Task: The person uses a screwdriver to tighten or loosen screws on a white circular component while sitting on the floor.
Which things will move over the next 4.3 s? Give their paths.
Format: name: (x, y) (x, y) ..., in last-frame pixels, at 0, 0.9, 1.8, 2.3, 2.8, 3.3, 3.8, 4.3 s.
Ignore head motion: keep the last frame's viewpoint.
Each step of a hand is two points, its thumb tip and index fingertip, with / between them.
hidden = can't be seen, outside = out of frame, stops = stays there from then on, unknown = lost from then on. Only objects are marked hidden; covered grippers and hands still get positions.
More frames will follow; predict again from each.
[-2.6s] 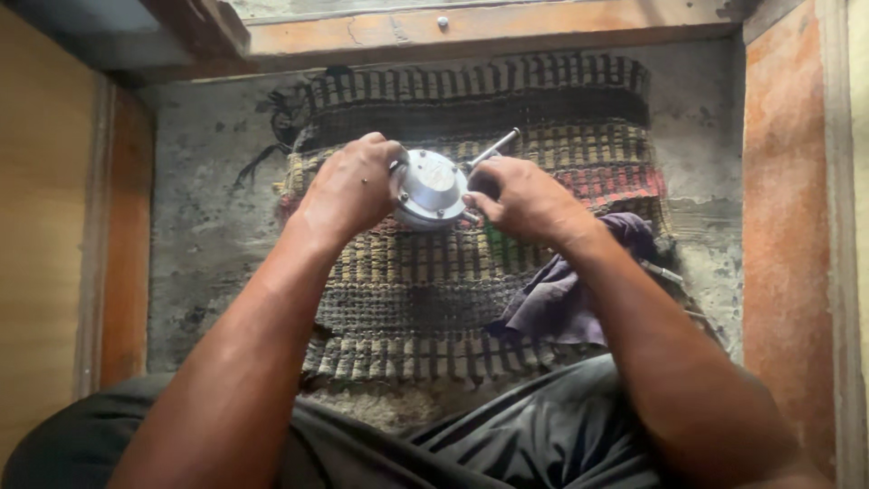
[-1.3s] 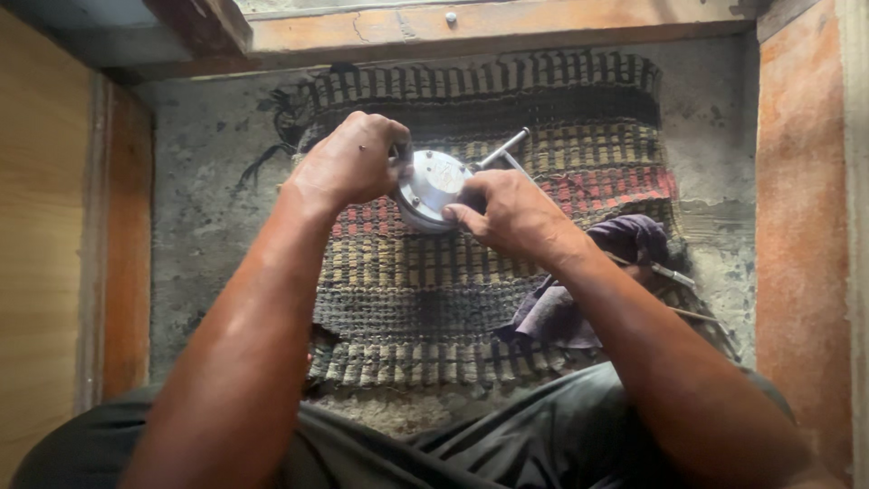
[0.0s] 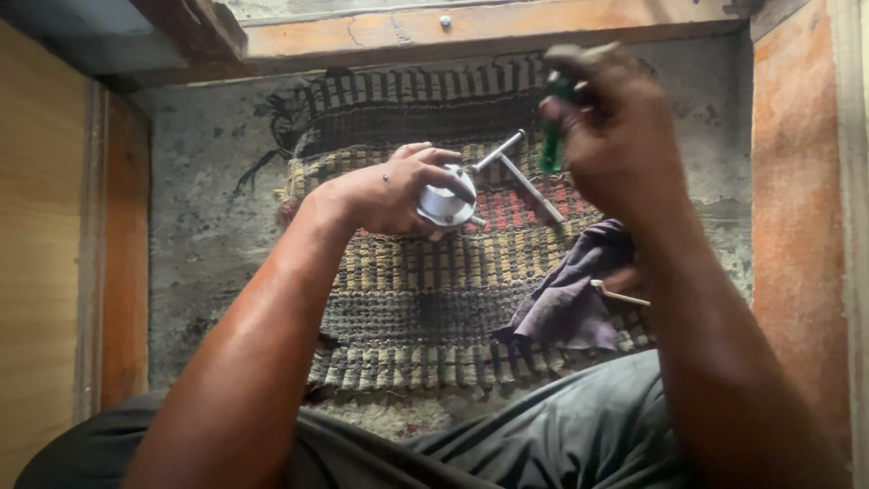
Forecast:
green-handled screwdriver: (553, 140) (534, 127) (525, 134) (533, 137) (536, 140) (548, 144) (583, 93) (556, 110)
left hand: (435, 245)/(473, 205) (429, 245)/(473, 220) (420, 238)/(469, 221) (429, 246)/(470, 220) (429, 245)/(470, 225) (468, 230)/(463, 136) (463, 253)/(465, 170) (452, 255)/(468, 172)
right hand: (557, 116)/(551, 71) (575, 68)/(598, 26) (609, 66)/(593, 50) (622, 75)/(605, 42) (601, 76)/(579, 34) (584, 112)/(603, 19) (587, 75)/outside (559, 88)/(614, 31)

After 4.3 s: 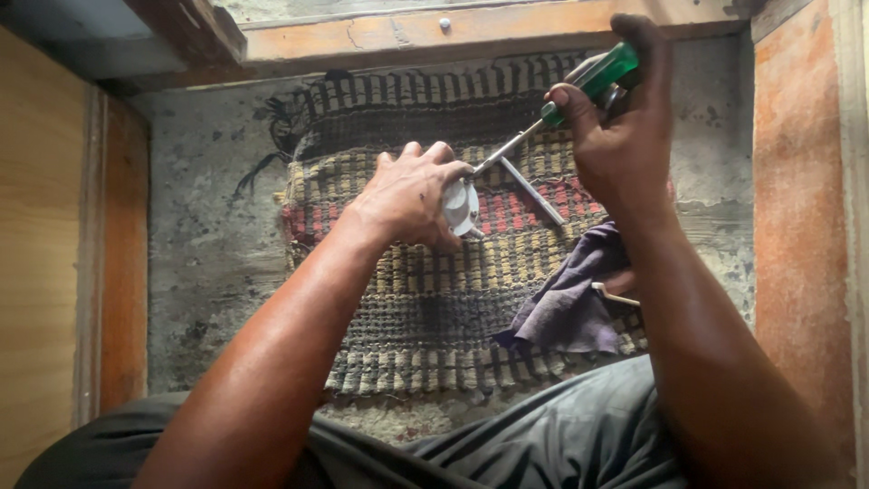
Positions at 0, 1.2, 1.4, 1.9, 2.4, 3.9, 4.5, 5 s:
green-handled screwdriver: (555, 113) (556, 118) (555, 120) (553, 113) (541, 104) stops
left hand: (452, 258)/(467, 175) (442, 255)/(472, 164) (442, 254)/(475, 161) (457, 235)/(449, 162) (456, 242)/(456, 160) stops
right hand: (559, 90)/(614, 33) (640, 60)/(620, 37) (655, 71)/(636, 30) (583, 77)/(615, 11) (560, 80)/(610, 20) (645, 66)/(615, 26) (578, 73)/(614, 18) (629, 69)/(618, 17)

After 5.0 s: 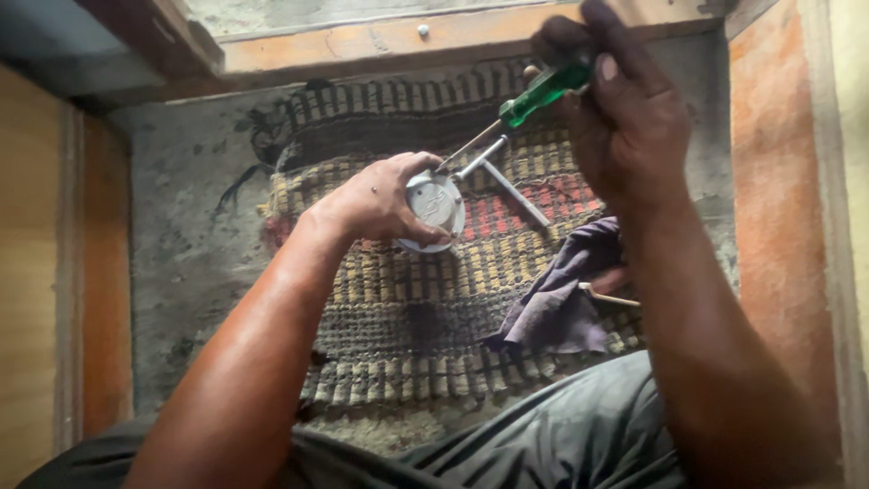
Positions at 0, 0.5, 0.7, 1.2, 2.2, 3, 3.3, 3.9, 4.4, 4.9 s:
green-handled screwdriver: (515, 113) (504, 132) (533, 289) (561, 428) (589, 115) (526, 116) (517, 121) (511, 140) stops
left hand: (439, 243)/(440, 166) (441, 242)/(440, 164) (446, 240)/(423, 158) (464, 238)/(394, 152) (424, 244)/(434, 155) (435, 244)/(437, 162) (434, 247)/(438, 167) stops
right hand: (601, 72)/(589, 21) (534, 77)/(536, 55) (507, 336)/(499, 277) (647, 471)/(626, 432) (611, 80)/outside (546, 94)/(594, 46) (529, 96)/(577, 57) (494, 139)/(546, 108) (497, 136)/(548, 115) (492, 141)/(543, 109)

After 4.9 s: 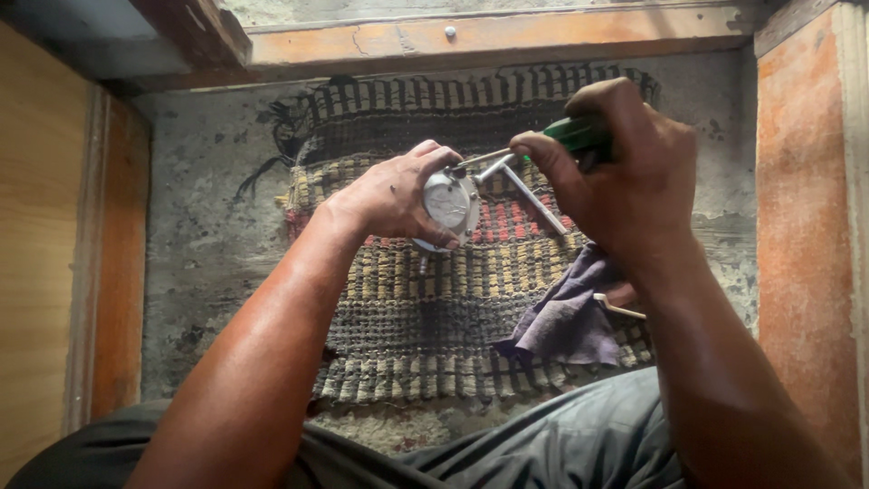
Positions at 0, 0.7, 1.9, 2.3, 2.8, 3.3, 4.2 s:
round silver-white metal component: (447, 205) (446, 203) (439, 182) (429, 178) (430, 171) (425, 175) (429, 155)
green-handled screwdriver: (540, 143) (528, 147) (541, 131) (512, 170) (500, 174) (567, 134) (564, 122)
left hand: (449, 248)/(460, 171) (451, 238)/(455, 165) (439, 195)/(463, 176) (411, 190)/(408, 169) (416, 200)/(411, 187) (422, 234)/(420, 139) (448, 192)/(425, 129)
right hand: (520, 144)/(574, 114) (546, 174)/(557, 117) (555, 121)/(616, 49) (512, 186)/(493, 154) (494, 186)/(483, 149) (583, 92)/(616, 37) (594, 90)/(649, 48)

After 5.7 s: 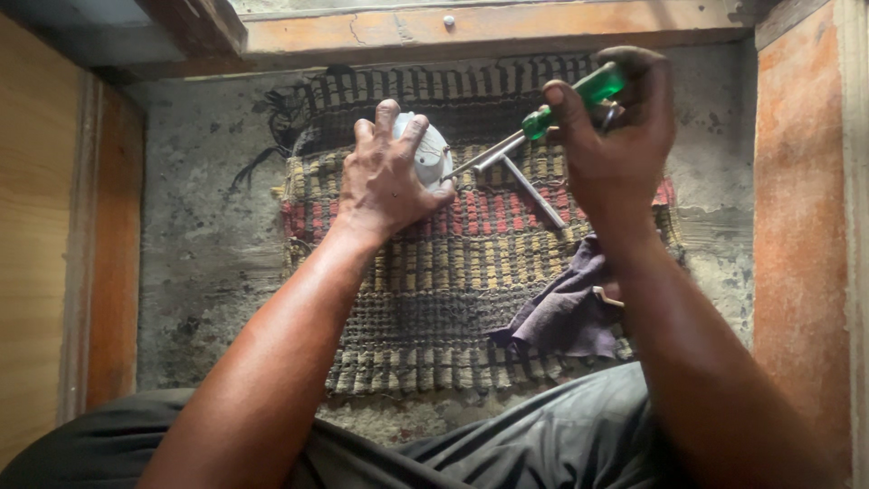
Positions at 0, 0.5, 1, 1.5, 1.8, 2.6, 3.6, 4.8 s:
round silver-white metal component: (422, 152) (423, 153) (422, 158) (423, 157) (424, 157) (420, 148) (446, 204) (428, 189)
green-handled screwdriver: (538, 125) (532, 128) (536, 144) (540, 150) (539, 151) (580, 97) (542, 112) (544, 161)
left hand: (446, 188)/(417, 121) (449, 195)/(417, 120) (434, 200)/(423, 125) (435, 203)/(411, 113) (433, 201)/(412, 108) (441, 190)/(418, 103) (444, 242)/(457, 159) (392, 177)/(397, 162)
right hand: (553, 87)/(600, 65) (588, 112)/(578, 80) (573, 118)/(576, 102) (571, 128)/(580, 115) (571, 129)/(586, 113) (620, 76)/(657, 32) (568, 92)/(617, 51) (531, 174)/(519, 142)

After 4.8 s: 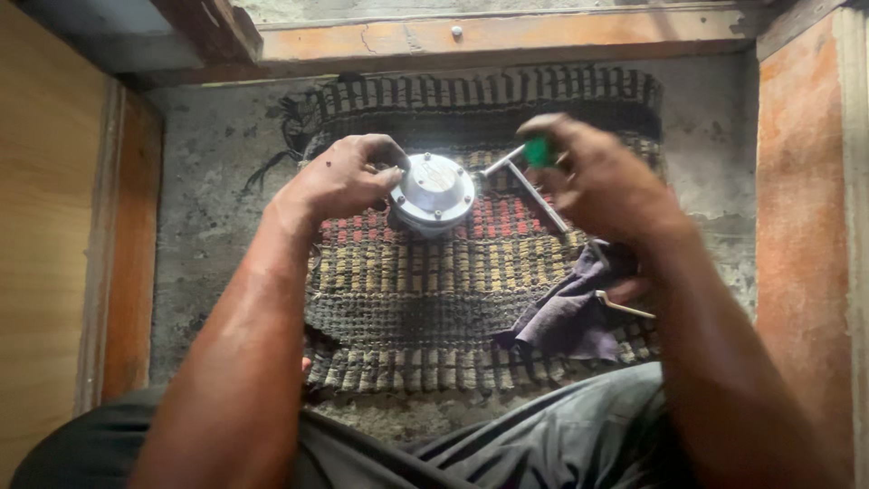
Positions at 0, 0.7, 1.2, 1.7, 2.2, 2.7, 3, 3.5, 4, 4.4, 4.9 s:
round silver-white metal component: (433, 193) (424, 190) (428, 193) (430, 190) (438, 194) (451, 197) (451, 197) (454, 200) stops
green-handled screwdriver: (546, 166) hidden hidden hidden (535, 213) (545, 146) (563, 103) (553, 110) (554, 114) (550, 114) (560, 123)
left hand: (398, 181)/(403, 166) (396, 170)/(390, 161) (399, 175)/(403, 165) (392, 182)/(394, 171) (459, 215)/(441, 164) (464, 240)/(458, 172) (467, 235)/(470, 186) (470, 240)/(475, 194) stops
right hand: (533, 178)/(521, 147) (454, 186)/(464, 194) (459, 205)/(461, 202) (465, 179)/(472, 183) (515, 198)/(525, 186) (542, 150)/(553, 125) (578, 79)/(647, 10) (570, 92)/(629, 32) (564, 80)/(617, 40) (629, 60)/(625, 38) (656, 61)/(635, 30)

